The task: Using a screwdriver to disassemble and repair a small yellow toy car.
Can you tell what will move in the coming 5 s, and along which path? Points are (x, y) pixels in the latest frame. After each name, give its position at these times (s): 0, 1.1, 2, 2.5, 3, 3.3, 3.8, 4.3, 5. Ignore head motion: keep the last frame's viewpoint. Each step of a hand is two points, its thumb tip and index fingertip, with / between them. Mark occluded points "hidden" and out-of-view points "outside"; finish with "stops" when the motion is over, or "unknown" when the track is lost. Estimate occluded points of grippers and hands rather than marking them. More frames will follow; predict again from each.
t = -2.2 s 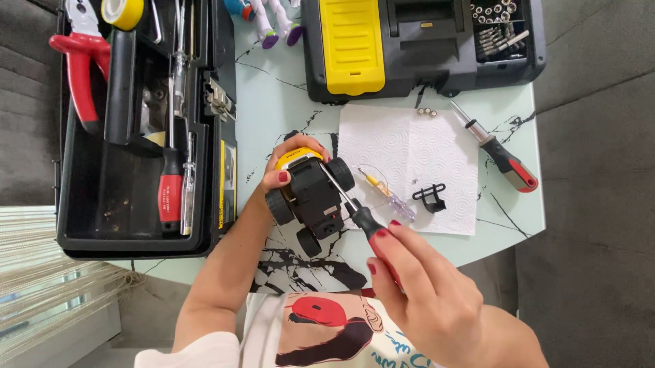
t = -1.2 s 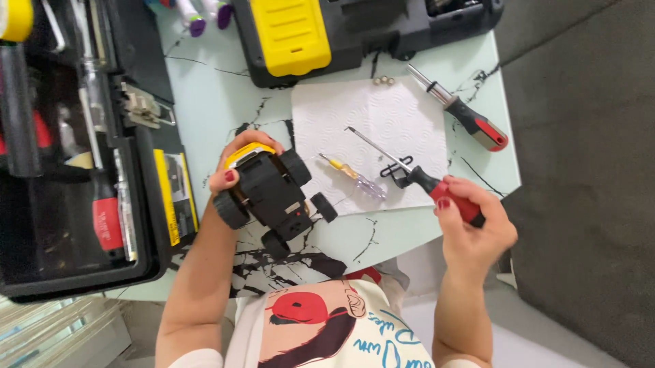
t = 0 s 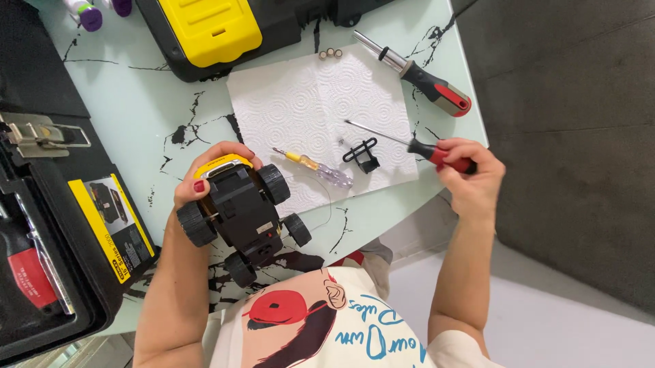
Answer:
yellow and black toy car: (242, 212) (235, 211) (238, 214) (241, 216) (260, 213) (269, 210) (266, 214) (270, 209) (270, 211)
red and black screwdriver: (430, 153) (416, 154) (416, 154) (416, 154) (406, 157) (410, 157) (380, 288) (348, 292) (345, 292)
small clear and yellow tester screwdriver: (314, 167) (314, 167) (307, 162) (286, 118) (279, 122) stops
left hand: (203, 183)/(247, 153) (196, 185)/(245, 156) (199, 188)/(249, 157) (205, 187)/(249, 158) (227, 187)/(258, 153) (240, 175)/(263, 148) (184, 227)/(267, 157) (228, 257)/(266, 158) (231, 263)/(268, 160)
right hand: (444, 167)/(448, 159) (332, 120)/(340, 121) (308, 173)/(304, 153) (288, 139)/(288, 120) (399, 169)/(414, 134) (403, 172)/(412, 150) (378, 296)/(395, 288) (352, 295)/(360, 283) (350, 301)/(357, 289)

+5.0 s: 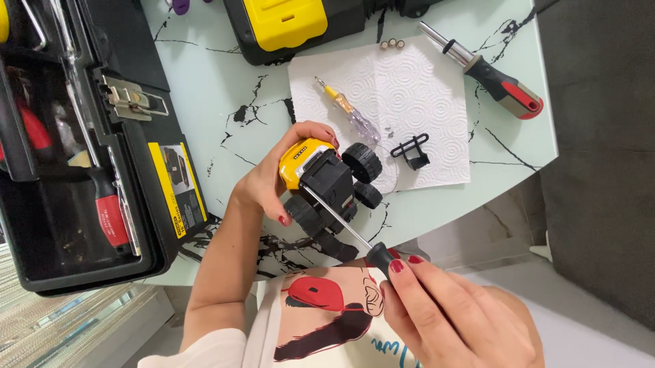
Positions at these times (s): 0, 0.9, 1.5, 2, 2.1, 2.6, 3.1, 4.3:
yellow and black toy car: (325, 184) (304, 177) (300, 155) (301, 150) (300, 150) (299, 162) (308, 145) (311, 152)
red and black screwdriver: (391, 268) (378, 230) (375, 234) (366, 243) (373, 236) (376, 251) (363, 247) (360, 259)
left hand: (286, 226)/(329, 138) (268, 148)/(300, 124) (328, 184)/(263, 130) (318, 165)/(251, 132) (318, 165)/(250, 130) (327, 171)/(298, 137) (318, 166)/(278, 109) (324, 178)/(238, 108)
right hand: (395, 277)/(406, 264) (395, 256)/(377, 233) (377, 250)/(384, 224) (382, 299)/(391, 231) (392, 278)/(379, 220) (314, 154)/(286, 147) (409, 86)/(413, 92) (414, 74)/(408, 76)

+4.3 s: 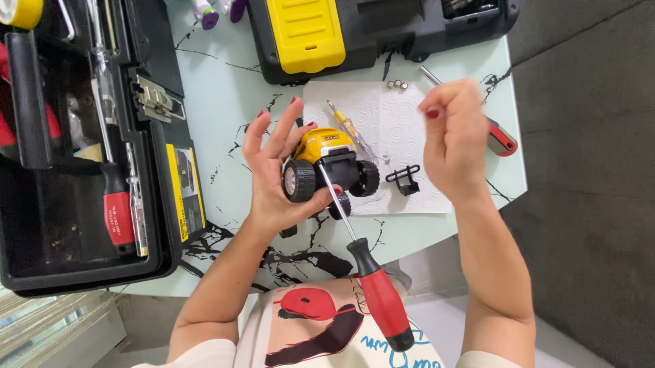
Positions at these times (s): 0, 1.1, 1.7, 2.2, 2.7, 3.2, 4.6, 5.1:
yellow and black toy car: (329, 167) (321, 155) (312, 162) (309, 154) (291, 157) (290, 158) stops
red and black screwdriver: (368, 269) (379, 243) (375, 243) (379, 239) (367, 227) (368, 225) (372, 218) (373, 210)
left hand: (337, 191)/(268, 121) (336, 179)/(297, 128) (324, 173)/(278, 133) (325, 167)/(268, 122) (309, 165)/(246, 125) (307, 164)/(244, 131) (302, 165)/(244, 135) (303, 164)/(242, 135)
right hand: (425, 107)/(421, 108) (391, 283)/(383, 228) (375, 265)/(375, 219) (366, 286)/(415, 234) (379, 240)/(368, 230) (376, 230)/(380, 211) (372, 234)/(385, 212) (381, 229)/(399, 200)

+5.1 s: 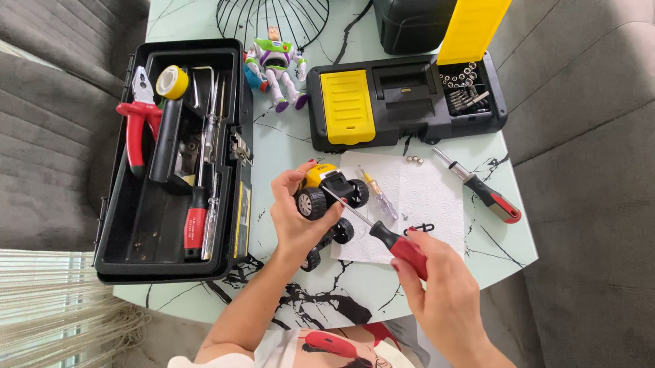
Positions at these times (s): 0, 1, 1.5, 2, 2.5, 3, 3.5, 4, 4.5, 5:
red and black screwdriver: (394, 241) (391, 238) (387, 233) (386, 235) (389, 234) (388, 229) stops
right hand: (401, 260)/(416, 233) (398, 258)/(428, 230) (395, 267)/(431, 227) (390, 268)/(427, 227) (382, 267)/(424, 229) (390, 259)/(423, 228) (399, 257)/(423, 230) (393, 255)/(405, 235) (395, 255)/(405, 236) (398, 254)/(411, 235)

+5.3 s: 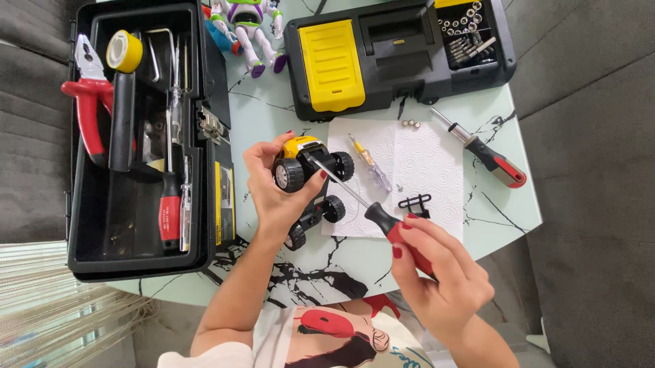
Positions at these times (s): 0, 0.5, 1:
yellow and black toy car: (310, 177) (311, 184) (319, 188)
red and black screwdriver: (390, 225) (482, 223) (485, 215)
left hand: (322, 172)/(277, 147) (320, 178)/(275, 155) (328, 184)/(285, 157)
right hand: (399, 239)/(410, 228) (507, 232)/(503, 221) (500, 221)/(498, 212)

